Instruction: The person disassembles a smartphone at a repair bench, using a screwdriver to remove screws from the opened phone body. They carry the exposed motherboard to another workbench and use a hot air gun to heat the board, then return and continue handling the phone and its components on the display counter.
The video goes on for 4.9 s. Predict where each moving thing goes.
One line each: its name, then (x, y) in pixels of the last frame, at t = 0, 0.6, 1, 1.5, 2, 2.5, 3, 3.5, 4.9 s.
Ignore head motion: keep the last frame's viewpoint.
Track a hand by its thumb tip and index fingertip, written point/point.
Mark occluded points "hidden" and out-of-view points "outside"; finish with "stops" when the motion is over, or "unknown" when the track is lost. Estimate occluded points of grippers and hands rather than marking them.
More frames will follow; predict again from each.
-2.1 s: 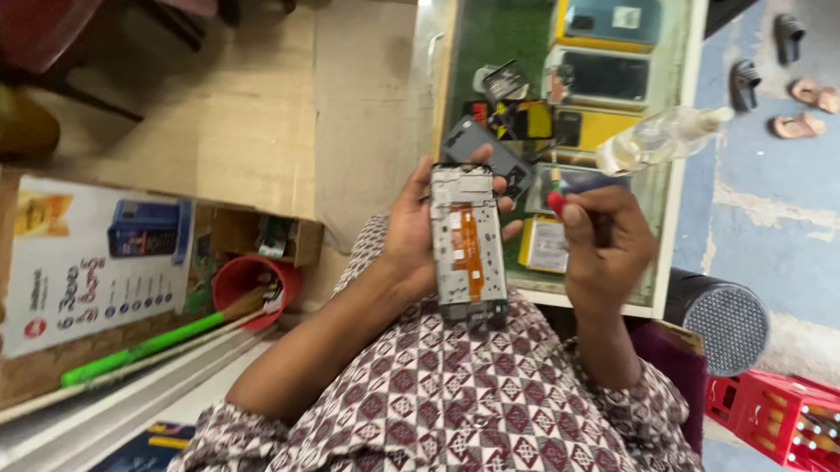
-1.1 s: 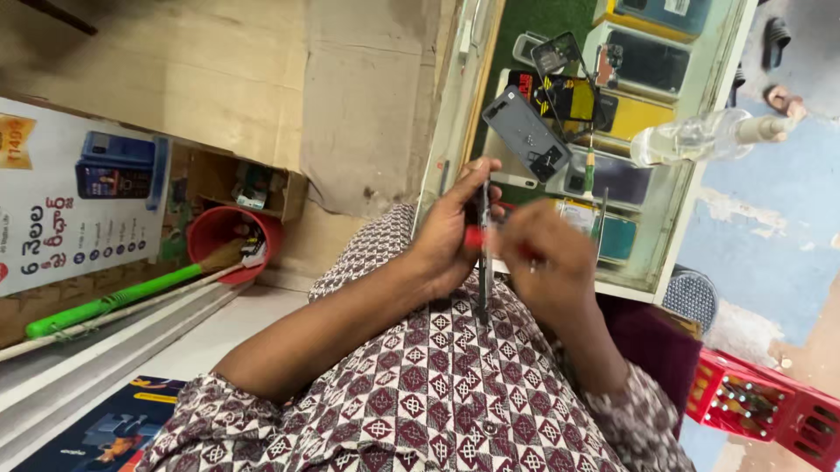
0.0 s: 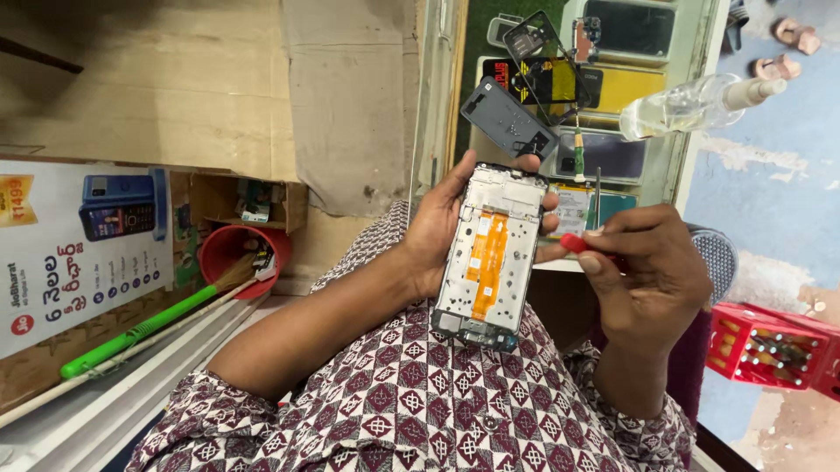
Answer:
opened smartphone body with orange flex cable: (490, 254) (491, 205) (505, 206) (545, 201) (551, 197) (497, 186) (513, 188) (515, 191) (448, 37)
red cleaning brush: (597, 253) (547, 282) (612, 274) (633, 248) (627, 237) (629, 185) (623, 186) hidden (622, 211)
blue phone motherboard with copper shield: (585, 39) (585, 39) (585, 39) (585, 39) (585, 39) (585, 39) (585, 39) (580, 40) (552, 221)
left hand: (470, 146)/(539, 159) (412, 128)/(470, 113) (425, 135)/(479, 120) (435, 118)/(502, 101) (421, 117)/(491, 93) (381, 123)/(442, 92) (412, 118)/(485, 99) (440, 139)/(514, 146) (442, 11)/outside
right hand: (580, 248)/(594, 241) (534, 277)/(537, 275) (576, 265)/(588, 262) (589, 237)/(601, 244) (592, 224)/(600, 230) (612, 184)/(626, 166) (612, 185)/(625, 172) (564, 57)/(592, 55) (529, 231)/(535, 223)

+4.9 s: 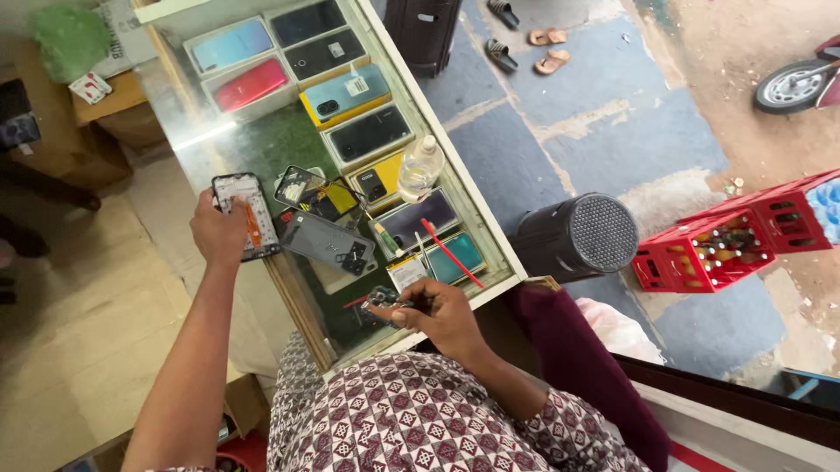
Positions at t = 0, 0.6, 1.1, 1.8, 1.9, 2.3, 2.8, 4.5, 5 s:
opened smartphone body with orange flex cable: (245, 215) (248, 191) (245, 187) (245, 187) (245, 187) hidden hidden hidden hidden
blue phone motherboard with copper shield: (386, 305) (337, 320) (242, 321) (11, 265) outside outside outside outside outside
left hand: (243, 194)/(222, 186) (258, 180)/(230, 167) (274, 195)/(274, 193) (90, 263)/(111, 266) (75, 263)/(89, 261) outside outside unknown
right hand: (398, 314)/(403, 303) (371, 328)/(380, 317) (324, 317)/(331, 307) (149, 250)/(156, 234) (130, 247)/(136, 231) outside outside outside outside

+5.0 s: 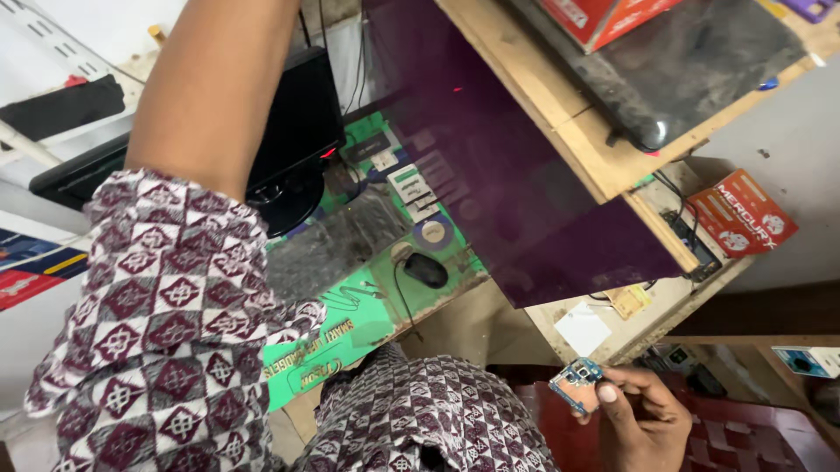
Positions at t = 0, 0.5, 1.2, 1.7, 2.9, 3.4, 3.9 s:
blue phone motherboard with copper shield: (580, 387) (574, 402) (583, 397) (481, 412) (528, 302) (614, 241) (610, 219)
yellow and black hot air gun: hidden hidden hidden hidden (795, 249) outside outside
right hand: (604, 387)/(605, 371) (603, 403)/(609, 388) (689, 183)/(641, 178) (604, 45)/(578, 61) outside outside outside

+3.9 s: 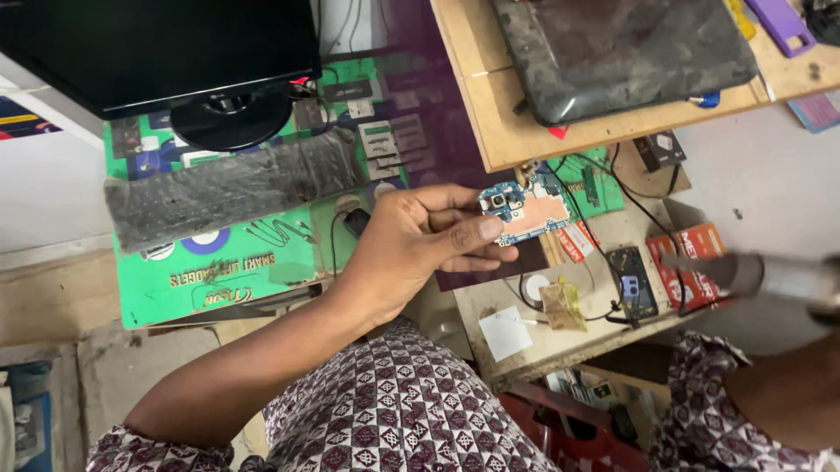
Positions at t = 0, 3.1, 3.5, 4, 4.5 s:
yellow and black hot air gun: (801, 281) hidden outside outside outside
thin black looped cable: (613, 308) (597, 295) (607, 310) (622, 304) (591, 307)
left hand: (488, 221)/(504, 209) (606, 327)/(619, 306) (630, 304)/(620, 303) (625, 259)/(631, 271) (586, 291)/(573, 296)

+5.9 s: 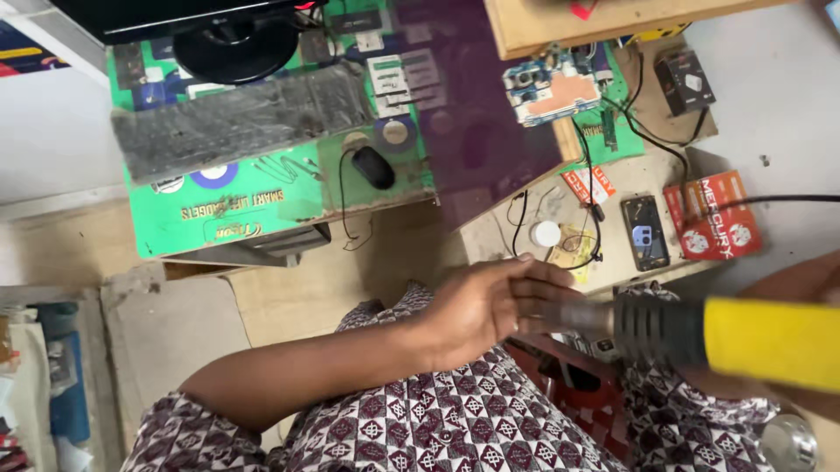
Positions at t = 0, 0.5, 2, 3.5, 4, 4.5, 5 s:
yellow and black hot air gun: (768, 341) (730, 247) hidden hidden hidden hidden hidden
left hand: (524, 260)/(563, 283) (493, 245)/(541, 262) (434, 204)/(455, 207) (445, 206)/(466, 203) (443, 215)/(454, 220) (448, 220)/(448, 235) (452, 223)/(467, 240)

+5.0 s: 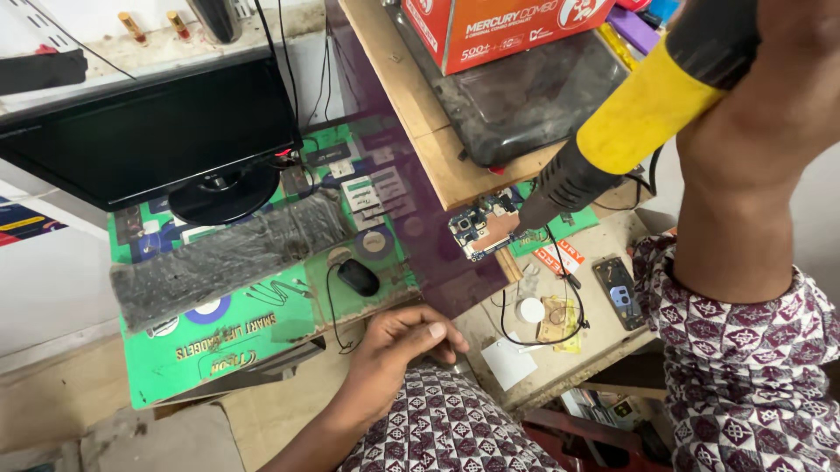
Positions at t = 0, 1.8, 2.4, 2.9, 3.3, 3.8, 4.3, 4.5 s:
yellow and black hot air gun: hidden (668, 93) (660, 115) (661, 104) (662, 96) (628, 106) (631, 108) (622, 106)

